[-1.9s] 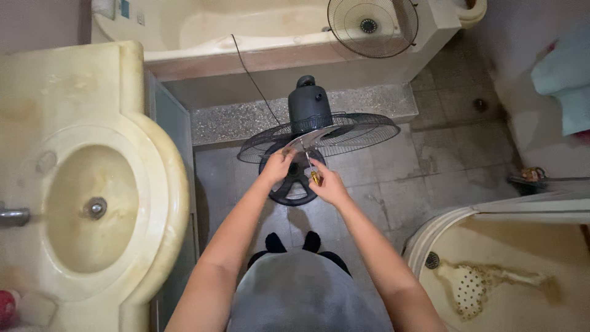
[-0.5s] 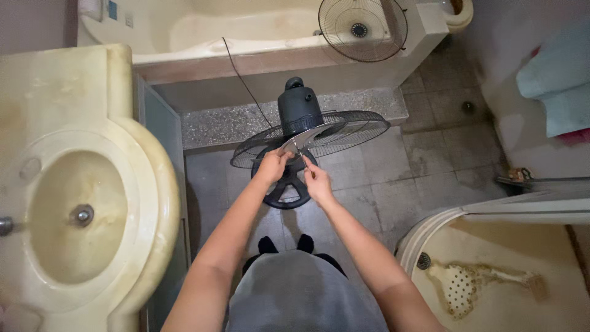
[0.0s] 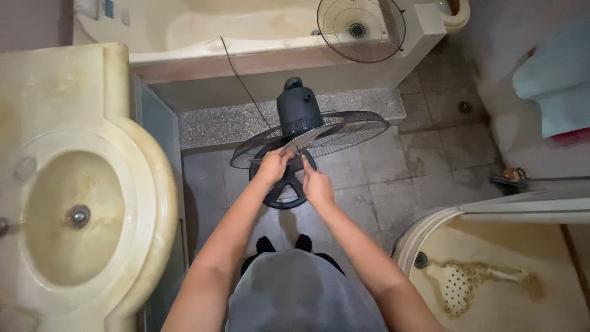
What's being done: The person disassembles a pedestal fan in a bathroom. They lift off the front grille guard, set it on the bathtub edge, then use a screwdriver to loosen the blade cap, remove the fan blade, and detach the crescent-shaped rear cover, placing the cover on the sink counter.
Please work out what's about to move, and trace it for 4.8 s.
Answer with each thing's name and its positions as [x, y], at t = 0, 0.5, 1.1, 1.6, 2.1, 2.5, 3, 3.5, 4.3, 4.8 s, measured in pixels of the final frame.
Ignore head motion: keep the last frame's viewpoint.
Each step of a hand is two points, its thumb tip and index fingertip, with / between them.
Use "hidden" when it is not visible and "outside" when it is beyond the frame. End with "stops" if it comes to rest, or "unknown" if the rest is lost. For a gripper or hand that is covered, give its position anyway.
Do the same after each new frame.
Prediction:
amber-handled screwdriver: [302, 159] [310, 177] [307, 161] [310, 179] [306, 180] [309, 180] [305, 177] [299, 179] [303, 171] [306, 178]
right hand: [306, 172]/[302, 153] [307, 163]/[297, 164] [307, 171]/[307, 155] [308, 167]/[294, 172] [302, 172]/[300, 173] [300, 170]/[302, 173] [301, 167]/[291, 175] [293, 170]/[290, 175] [294, 166]/[301, 173] [300, 167]/[299, 172]

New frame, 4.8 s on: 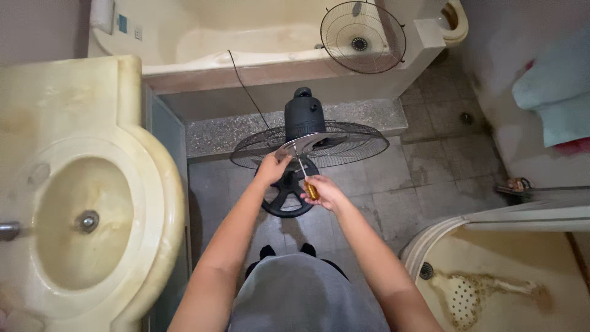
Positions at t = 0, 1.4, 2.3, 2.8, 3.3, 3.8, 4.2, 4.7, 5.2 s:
amber-handled screwdriver: [309, 185] [303, 183] [304, 182] [304, 184] [306, 181] [304, 186] [303, 179] [283, 176] [215, 214]
metal fan blade: [303, 145] [299, 143] [299, 143] [298, 144] [296, 144] [293, 145] [293, 147] [283, 142] [283, 142]
small metal screw: hidden hidden hidden hidden hidden hidden [298, 162] [273, 178] [209, 222]
left hand: [296, 152]/[294, 150] [292, 150]/[293, 147] [292, 152]/[291, 149] [291, 152]/[290, 151] [294, 149]/[293, 146] [301, 147]/[294, 143] [300, 150]/[297, 147] [275, 177]/[270, 165] [210, 223]/[198, 218]
right hand: [303, 175]/[302, 180] [298, 173]/[295, 178] [300, 172]/[291, 180] [294, 173]/[298, 177] [303, 170]/[298, 176] [297, 174]/[296, 177] [300, 178]/[298, 180] [270, 177]/[275, 177] [211, 224]/[208, 222]

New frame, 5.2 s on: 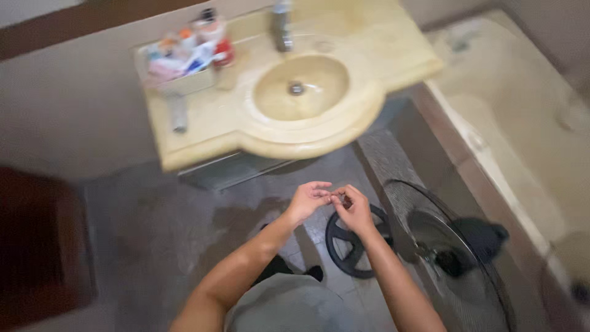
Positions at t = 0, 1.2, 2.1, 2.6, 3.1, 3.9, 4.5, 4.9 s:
amber-handled screwdriver: [343, 199] [197, 171] [202, 125] [203, 131] [200, 135] [210, 127] [291, 178] [362, 268]
small metal screw: [331, 195] [196, 174] [195, 129] hidden hidden [196, 132] hidden hidden
left hand: [331, 196]/[332, 183] [192, 173]/[194, 164] [193, 126]/[195, 121] [195, 156]/[197, 141] [196, 159]/[197, 140] [195, 155]/[194, 137] [245, 164]/[254, 153] [314, 233]/[326, 226]
right hand: [333, 199]/[334, 196] [193, 176]/[188, 169] [196, 127]/[196, 124] [198, 133]/[200, 130] [200, 136]/[201, 134] [204, 129]/[206, 125] [282, 178]/[285, 179] [355, 265]/[364, 258]

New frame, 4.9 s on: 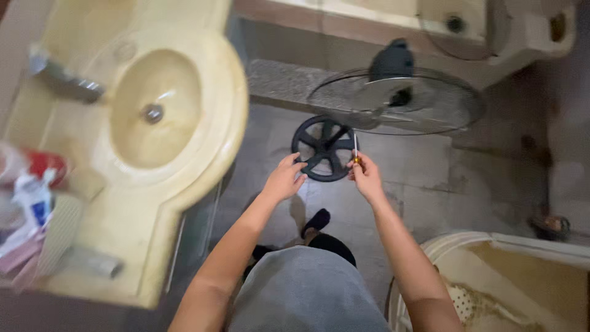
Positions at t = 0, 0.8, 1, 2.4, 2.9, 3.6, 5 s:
amber-handled screwdriver: [356, 155] [384, 134] [383, 134] [388, 134] [388, 133] [389, 127] [389, 132]
metal fan blade: [387, 94] [378, 100] [380, 99] [392, 100] [393, 100] [399, 99] [401, 100]
left hand: [306, 177]/[306, 163] [371, 108]/[370, 97] [371, 106]/[371, 103] [377, 106]/[372, 106] [379, 106]/[376, 104] stops
right hand: [351, 159]/[349, 148] [379, 141]/[382, 126] [377, 138]/[381, 125] [382, 139]/[387, 124] [386, 132]/[388, 120] [389, 123]/[389, 111] [378, 129]/[385, 133]

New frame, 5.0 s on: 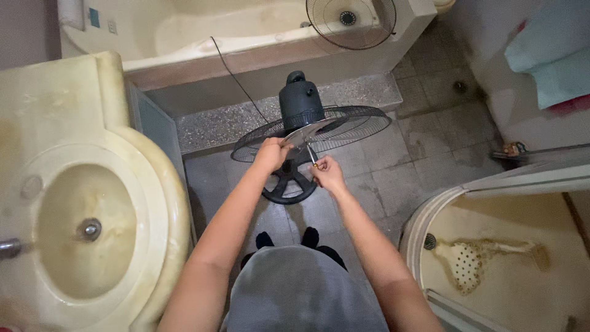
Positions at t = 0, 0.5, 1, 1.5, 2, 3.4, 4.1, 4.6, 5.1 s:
amber-handled screwdriver: [314, 160] [315, 170] [316, 173] [319, 170] [317, 174] [320, 169] [317, 173] [312, 162] [314, 172]
metal fan blade: [309, 132] [308, 132] [309, 133] [308, 134] [307, 135] [308, 134] [306, 133] [303, 135] [296, 139]
left hand: [295, 143]/[294, 140] [295, 143]/[294, 139] [296, 144]/[296, 139] [296, 144]/[296, 140] [296, 144]/[293, 140] [296, 145]/[295, 141] [295, 145]/[293, 141] [300, 149]/[295, 146] [304, 136]/[308, 137]
right hand: [303, 162]/[312, 162] [309, 158]/[296, 167] [303, 161]/[313, 163] [315, 154]/[299, 165] [309, 160]/[303, 164] [317, 156]/[311, 164] [310, 164]/[308, 168] [305, 163]/[308, 167] [311, 163]/[305, 168]

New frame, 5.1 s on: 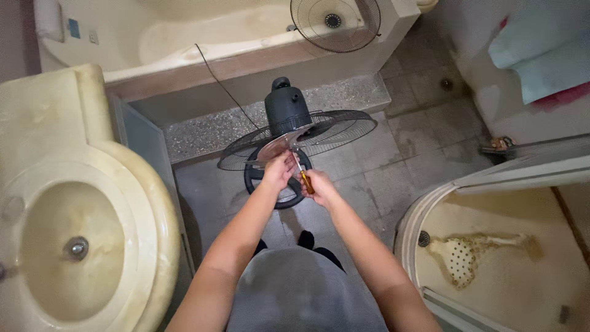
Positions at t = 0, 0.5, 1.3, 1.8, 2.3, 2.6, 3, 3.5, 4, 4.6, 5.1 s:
amber-handled screwdriver: [304, 177] [301, 178] [300, 177] [303, 169] [300, 173] [250, 204] [192, 275] outside outside outside outside
metal fan blade: [284, 145] [284, 145] [284, 140] [286, 143] [276, 135] [276, 135] [276, 135] [276, 135] [276, 135] hidden hidden
small metal screw: hidden hidden hidden [298, 156] [288, 178] [245, 207] [193, 272] outside outside outside outside
left hand: [292, 141]/[297, 142] [289, 142]/[296, 140] [292, 138]/[298, 138] [297, 142]/[300, 141] [287, 176]/[291, 173] [245, 208]/[248, 201] [194, 276]/[196, 269] outside outside outside outside
right hand: [301, 168]/[295, 174] [298, 169]/[293, 173] [291, 170]/[297, 169] [299, 174]/[303, 172] [293, 172]/[295, 177] [246, 211]/[244, 206] [190, 282]/[181, 283] outside outside outside outside

